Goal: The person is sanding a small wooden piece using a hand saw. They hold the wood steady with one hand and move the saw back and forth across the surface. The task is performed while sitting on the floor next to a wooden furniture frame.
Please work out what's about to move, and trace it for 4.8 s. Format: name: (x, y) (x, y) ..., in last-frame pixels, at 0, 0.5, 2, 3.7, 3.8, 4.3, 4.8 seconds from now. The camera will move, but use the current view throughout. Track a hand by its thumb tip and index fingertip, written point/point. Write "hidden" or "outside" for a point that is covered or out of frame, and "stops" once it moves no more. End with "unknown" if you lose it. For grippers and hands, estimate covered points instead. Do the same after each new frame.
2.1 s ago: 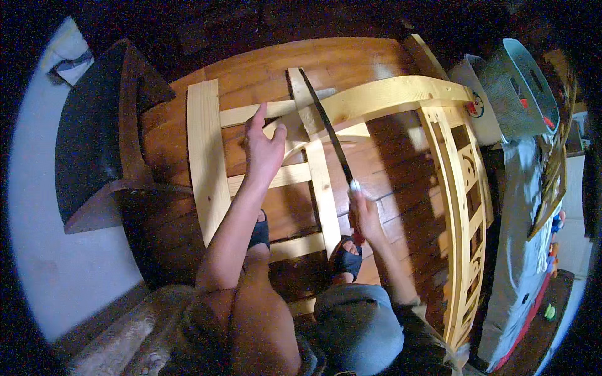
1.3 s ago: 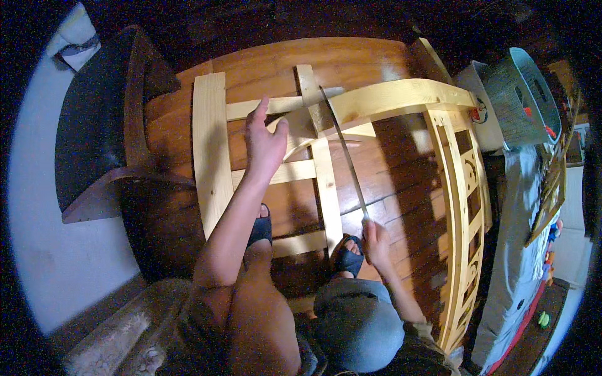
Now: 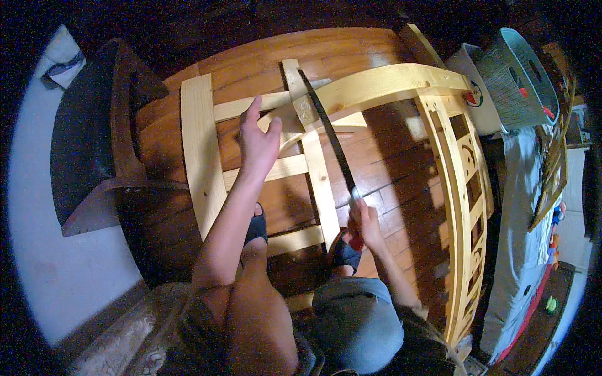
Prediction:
hand saw with red and white handle: (340, 155) (337, 154) (331, 140) (337, 169) (332, 157) (333, 140) (333, 136)
left hand: (275, 119)/(258, 98) (270, 115)/(253, 96) (270, 119)/(253, 100) (258, 121)/(242, 100) (260, 121)/(244, 100) (271, 133)/(253, 109) (267, 131)/(248, 112)
right hand: (360, 199)/(350, 217) (359, 199)/(350, 213) (351, 177)/(342, 195) (353, 207)/(341, 220) (350, 198)/(339, 214) (359, 180)/(357, 200) (360, 178)/(353, 197)

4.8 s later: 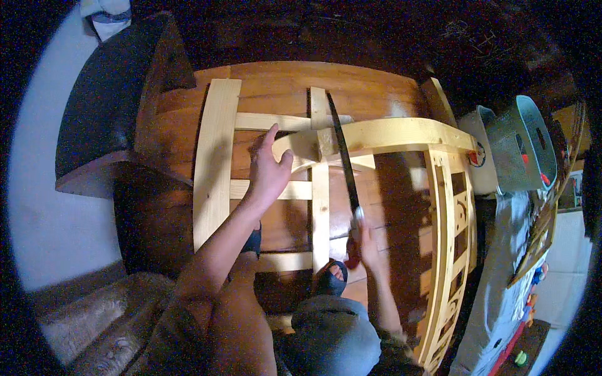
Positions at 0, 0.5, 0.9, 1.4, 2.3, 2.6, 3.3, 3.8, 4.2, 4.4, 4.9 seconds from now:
hand saw with red and white handle: (348, 171) (349, 178) (353, 206) (352, 208) (355, 192) (353, 160) (344, 189) (344, 180) (340, 156) (347, 199) (339, 182)
right hand: (364, 216)/(353, 232) (363, 223)/(352, 236) (365, 247)/(353, 258) (361, 247)/(350, 257) (365, 238)/(352, 246) (364, 202)/(353, 219) (351, 232)/(342, 247) (352, 221)/(341, 235) (346, 191)/(335, 204) (358, 238)/(345, 250) (354, 225)/(341, 237)

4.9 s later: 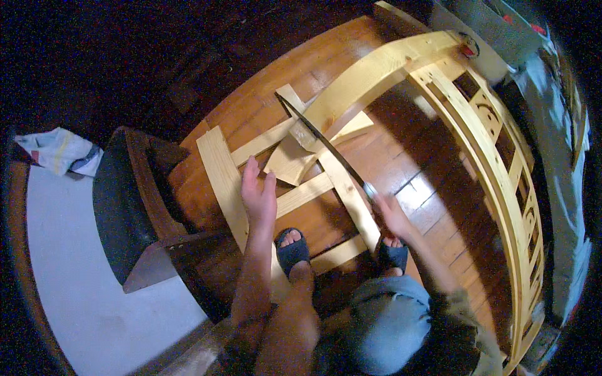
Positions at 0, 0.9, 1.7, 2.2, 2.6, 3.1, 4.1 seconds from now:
hand saw with red and white handle: (342, 162) (333, 141) (369, 176) (370, 182) (330, 141) (334, 135) (429, 132)
left hand: (271, 171)/(253, 156) (295, 170)/(277, 153) (281, 169)/(260, 156) (288, 165)/(263, 144) (305, 194)/(286, 154) (355, 216)/(350, 188) (301, 155)/(277, 141)
right hand: (377, 194)/(374, 210) (364, 175)/(365, 194) (398, 209)/(400, 225) (397, 210)/(400, 228) (359, 163)/(366, 183) (361, 173)/(360, 179) (417, 209)/(420, 204)

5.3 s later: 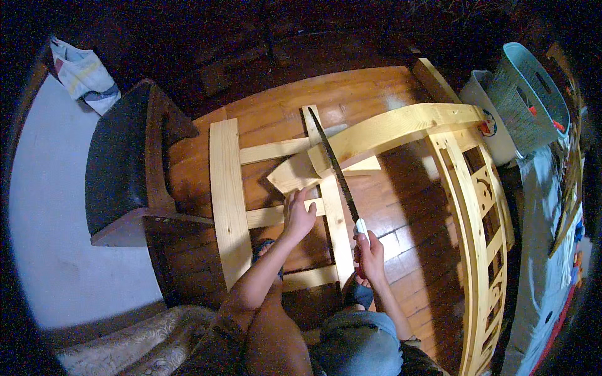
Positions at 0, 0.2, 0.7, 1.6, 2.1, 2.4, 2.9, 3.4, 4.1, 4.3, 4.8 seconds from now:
hand saw with red and white handle: (344, 188) (347, 193) (335, 170) (338, 158) (334, 159) (362, 232) (364, 228) (358, 218) (344, 203) (342, 178) (346, 179)
left hand: (313, 204)/(305, 189) (313, 205)/(305, 190) (292, 190)/(281, 175) (303, 223)/(293, 204) (315, 221)/(305, 201) (311, 225)/(302, 205) (310, 229)/(301, 209) (319, 235)/(315, 220) (373, 249)/(374, 261) (363, 220)/(366, 232) (371, 216)/(373, 232)
right hand: (362, 235)/(357, 239) (364, 240)/(360, 243) (354, 217)/(353, 218) (355, 202)/(351, 215) (354, 203)/(352, 212) (375, 275)/(370, 274) (373, 267)/(365, 268) (370, 256)/(363, 261) (360, 254)/(357, 252) (351, 228)/(350, 228) (360, 228)/(358, 226)

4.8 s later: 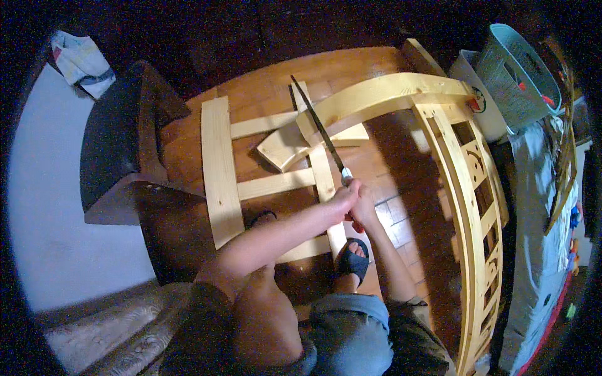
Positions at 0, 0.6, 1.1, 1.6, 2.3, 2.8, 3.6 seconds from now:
hand saw with red and white handle: (330, 146) (323, 134) (326, 131) (322, 139) (319, 133) (321, 132) (336, 183)
left hand: (357, 181)/(360, 199) (347, 173)/(352, 186) (352, 172)/(354, 186) (350, 179)/(354, 193) (354, 178)/(352, 192) (344, 174)/(343, 185) (365, 233)/(364, 235)
right hand: (346, 193)/(345, 192) (335, 184)/(336, 186) (342, 186)/(343, 189) (342, 190)/(342, 189) (340, 186)/(338, 185) (333, 181)/(331, 181) (353, 232)/(350, 228)

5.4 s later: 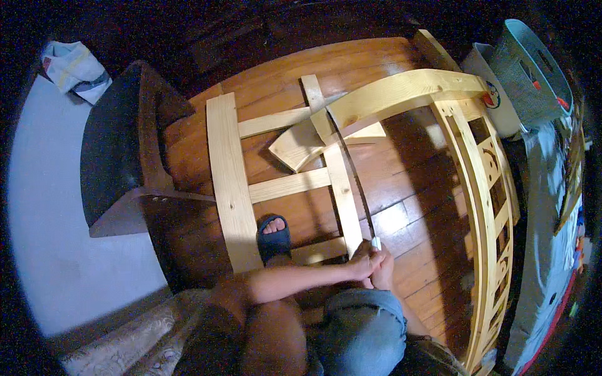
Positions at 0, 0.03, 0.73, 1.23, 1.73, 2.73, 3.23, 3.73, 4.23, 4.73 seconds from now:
hand saw with red and white handle: (362, 196) (363, 192) (354, 138) (360, 165) (364, 188) (352, 161) (346, 127) (346, 127) (367, 197) (359, 191)
left hand: (381, 254)/(376, 252) (383, 240)/(380, 243) (379, 186)/(376, 199) (381, 210)/(379, 221) (384, 235)/(382, 239) (370, 200)/(370, 206) (368, 168)/(369, 181) (369, 167)/(371, 181) (383, 243)/(382, 247) (383, 239)/(382, 243)
right hand: (370, 246)/(365, 242) (373, 236)/(369, 233) (366, 193)/(364, 193) (371, 214)/(370, 214) (376, 233)/(372, 234) (368, 207)/(366, 207) (362, 177)/(361, 181) (362, 182)/(365, 181) (375, 243)/(373, 241) (373, 239)/(374, 240)

